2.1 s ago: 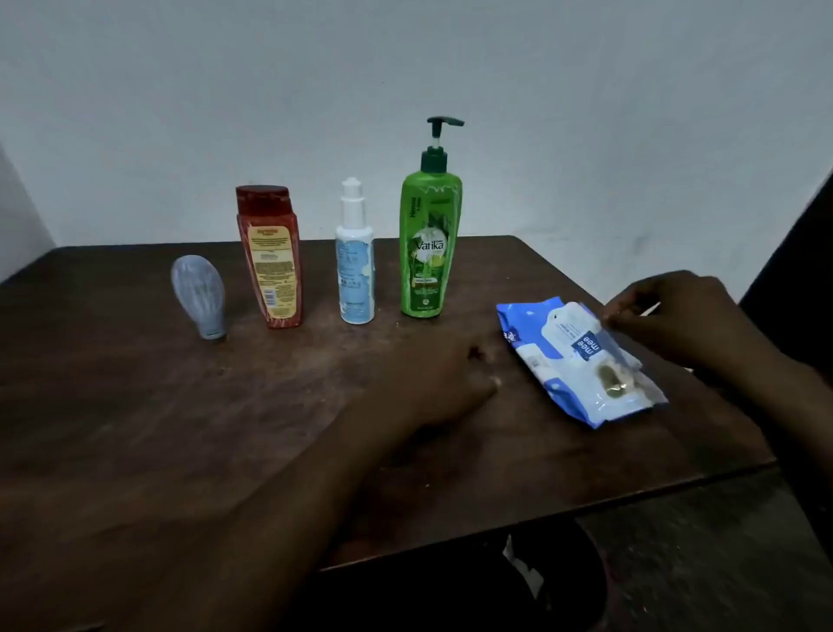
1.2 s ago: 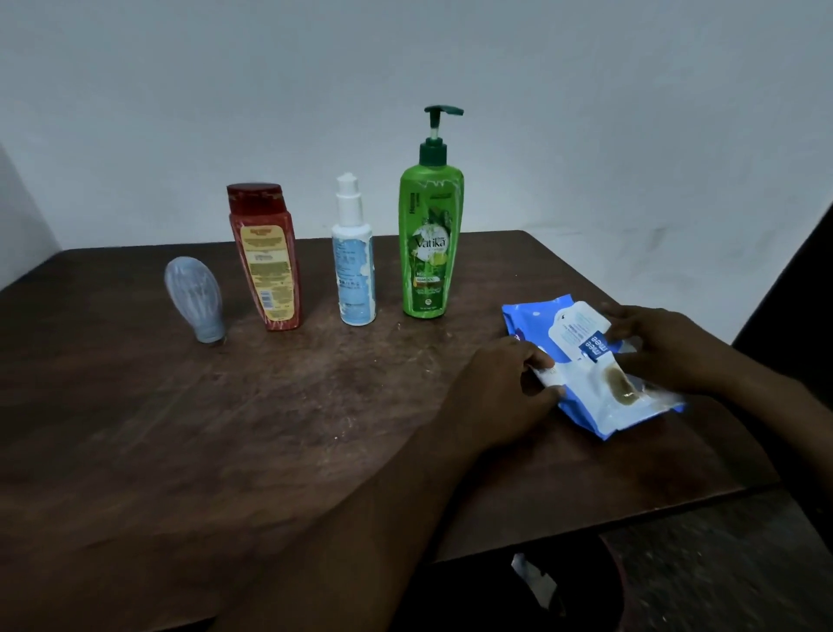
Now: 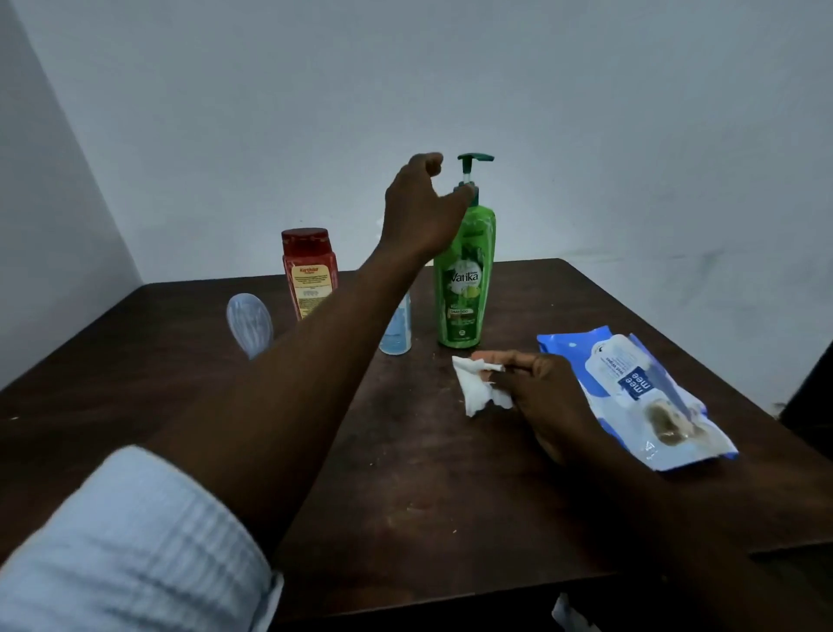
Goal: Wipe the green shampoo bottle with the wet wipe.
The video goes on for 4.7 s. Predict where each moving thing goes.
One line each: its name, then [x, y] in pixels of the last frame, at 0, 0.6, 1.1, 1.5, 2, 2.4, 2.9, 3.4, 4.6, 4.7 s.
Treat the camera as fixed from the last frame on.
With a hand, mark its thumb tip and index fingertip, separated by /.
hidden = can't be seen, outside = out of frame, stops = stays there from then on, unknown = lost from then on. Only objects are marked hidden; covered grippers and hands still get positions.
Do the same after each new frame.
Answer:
green shampoo pump bottle: [463, 268] [459, 272] [414, 345] [410, 344] [417, 356] [415, 357] [422, 357] [426, 359] [414, 358] [412, 358]
white wet wipe: [479, 384] [493, 376] [502, 320] [436, 273] [432, 292] [434, 413] [431, 326] [394, 275] [391, 413] [391, 426]
left hand: [470, 187]/[438, 161] [475, 202]/[465, 198] [413, 228]/[416, 234] [377, 240]/[422, 241] [374, 256]/[425, 253] [370, 261]/[412, 238] [382, 260]/[427, 244] [384, 263]/[405, 236] [366, 269]/[413, 261] [366, 269]/[418, 265]
right hand: [486, 375]/[474, 359] [498, 362]/[490, 346] [522, 298]/[505, 285] [436, 276]/[431, 252] [440, 294]/[429, 281] [444, 422]/[435, 403] [441, 334]/[432, 317] [404, 274]/[393, 266] [424, 432]/[394, 414] [426, 450]/[396, 432]

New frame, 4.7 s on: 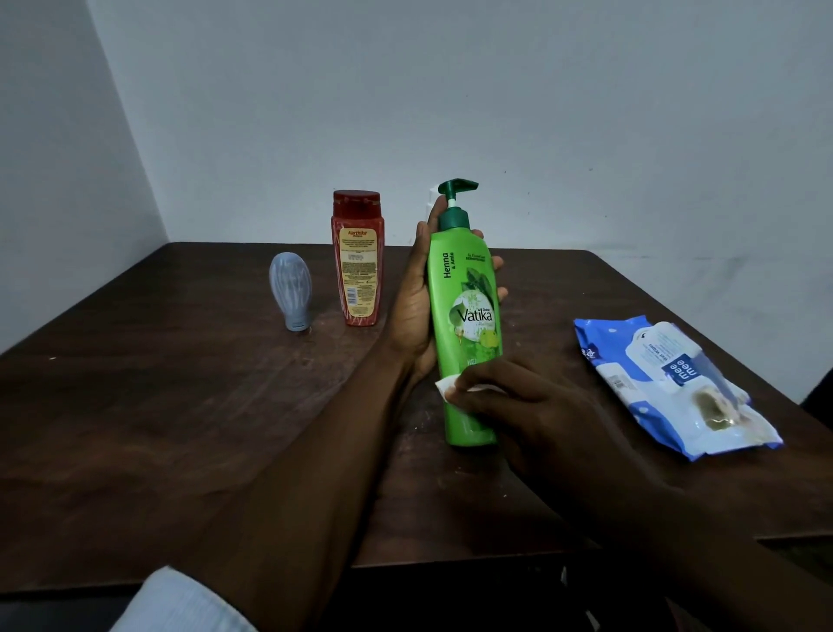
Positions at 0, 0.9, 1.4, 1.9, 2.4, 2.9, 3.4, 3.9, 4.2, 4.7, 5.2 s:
white wet wipe: [449, 387] [444, 361] [449, 256] [468, 305] [483, 429] [481, 436] [446, 382] [420, 271] [438, 245] [487, 241] [498, 379]
left hand: [429, 230]/[485, 230] [427, 232]/[472, 221] [433, 240]/[458, 220] [417, 241]/[461, 221] [417, 240]/[449, 219] [415, 241]/[449, 220] [445, 224]/[467, 206] [442, 228]/[457, 212] [427, 239]/[455, 218] [423, 238]/[449, 213] [420, 243]/[451, 222]
right hand: [487, 411]/[453, 394] [472, 378]/[442, 363] [467, 255]/[449, 247] [488, 313]/[473, 301] [500, 436]/[487, 424] [490, 444]/[482, 429] [461, 379]/[441, 370] [433, 271]/[420, 258] [461, 251]/[447, 228] [501, 246]/[499, 221] [505, 396]/[500, 367]

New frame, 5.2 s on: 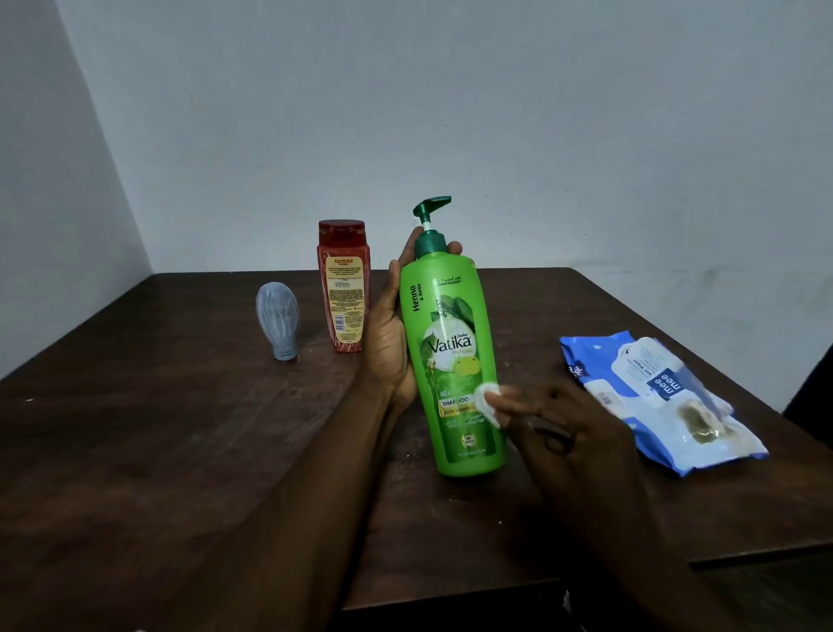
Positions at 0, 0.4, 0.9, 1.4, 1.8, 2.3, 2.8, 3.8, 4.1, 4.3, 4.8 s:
green shampoo pump bottle: [452, 351] [455, 350] [457, 350] [459, 351] [455, 356] [437, 357] [434, 356] [441, 348] stops
white wet wipe: [488, 403] [488, 448] [477, 310] [458, 241] [442, 256] [435, 404] [436, 473] [418, 269] [431, 258] [441, 256] [466, 264]
left hand: [406, 270]/[435, 248] [415, 257]/[466, 258] [441, 255]/[465, 256] [436, 268]/[453, 248] [434, 262]/[451, 252] [433, 263]/[438, 260] [418, 256]/[434, 253] [409, 269]/[460, 257] [409, 272]/[460, 250] [403, 271]/[456, 246] [405, 266]/[441, 263]
right hand: [496, 419]/[490, 391] [495, 462]/[492, 439] [489, 319]/[485, 297] [478, 251]/[475, 229] [463, 263]/[459, 243] [456, 410]/[437, 384] [459, 489]/[437, 459] [440, 273]/[425, 251] [456, 264]/[443, 239] [460, 261]/[450, 234] [477, 268]/[470, 249]

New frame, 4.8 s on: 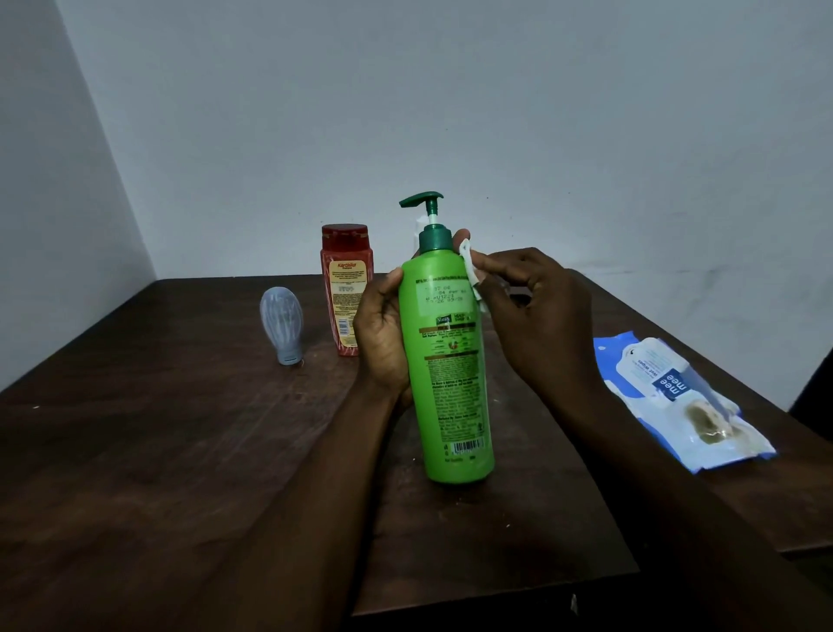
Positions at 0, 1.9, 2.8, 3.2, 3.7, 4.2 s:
white wet wipe: [470, 268] [474, 388] [439, 373] [444, 468] [479, 465] [495, 460]
left hand: [409, 270]/[445, 267] [413, 271]/[463, 261] [405, 268]/[467, 274] [410, 264]/[455, 267] [406, 271]/[467, 268] [406, 275]/[470, 269]
right hand: [481, 272]/[474, 253] [485, 395]/[473, 372] [455, 381]/[447, 368] [466, 479]/[446, 465] [487, 476]/[484, 460] [497, 459]/[493, 445]

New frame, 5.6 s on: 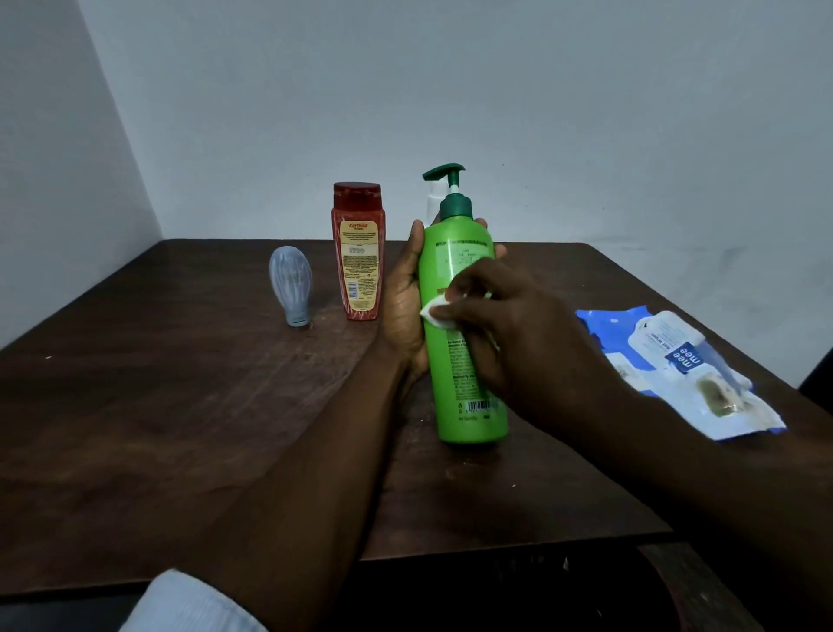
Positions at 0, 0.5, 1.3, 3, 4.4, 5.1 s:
green shampoo pump bottle: [458, 319] [461, 315] [468, 317] [499, 314] [495, 309] [505, 302]
white wet wipe: [436, 311] [454, 433] [484, 358] [537, 239] [556, 221] [566, 245]
left hand: [433, 224]/[488, 234] [429, 230]/[480, 235] [436, 223]/[508, 221] [514, 283]/[518, 232] [504, 294]/[512, 241] [492, 277]/[499, 233]
right hand: [463, 325]/[439, 310] [453, 455]/[443, 433] [502, 367]/[489, 345] [562, 239]/[548, 208] [560, 208]/[540, 181] [568, 211]/[546, 205]

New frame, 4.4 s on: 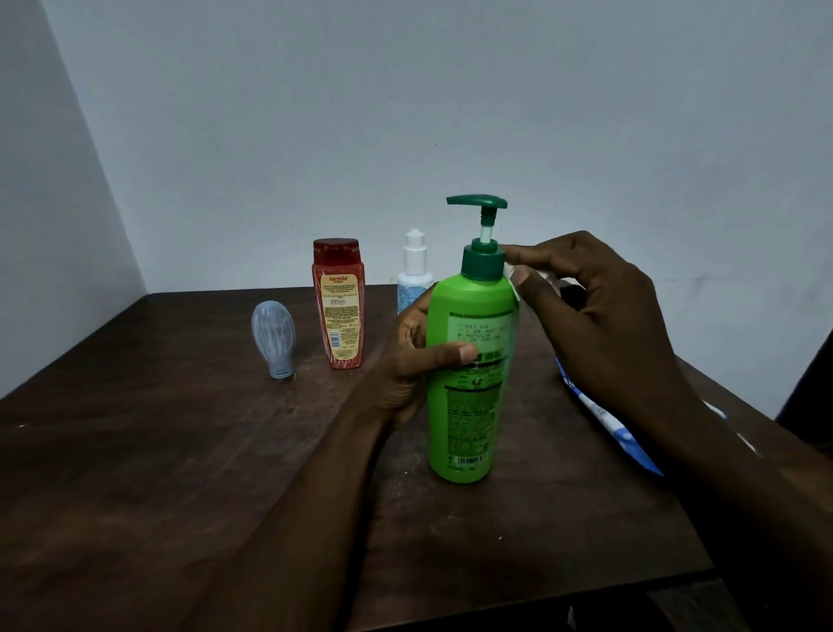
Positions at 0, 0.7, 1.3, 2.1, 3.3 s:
white wet wipe: [518, 278] [530, 299] [527, 302] [525, 300] [457, 288]
left hand: [476, 347]/[482, 293] [465, 329]/[470, 285] [472, 329]/[490, 298] [506, 345]/[468, 282] [504, 344]/[478, 265]
right hand: [521, 266]/[501, 242] [528, 268]/[508, 263] [510, 264]/[490, 265] [510, 267]/[492, 262] [486, 297]/[458, 273]

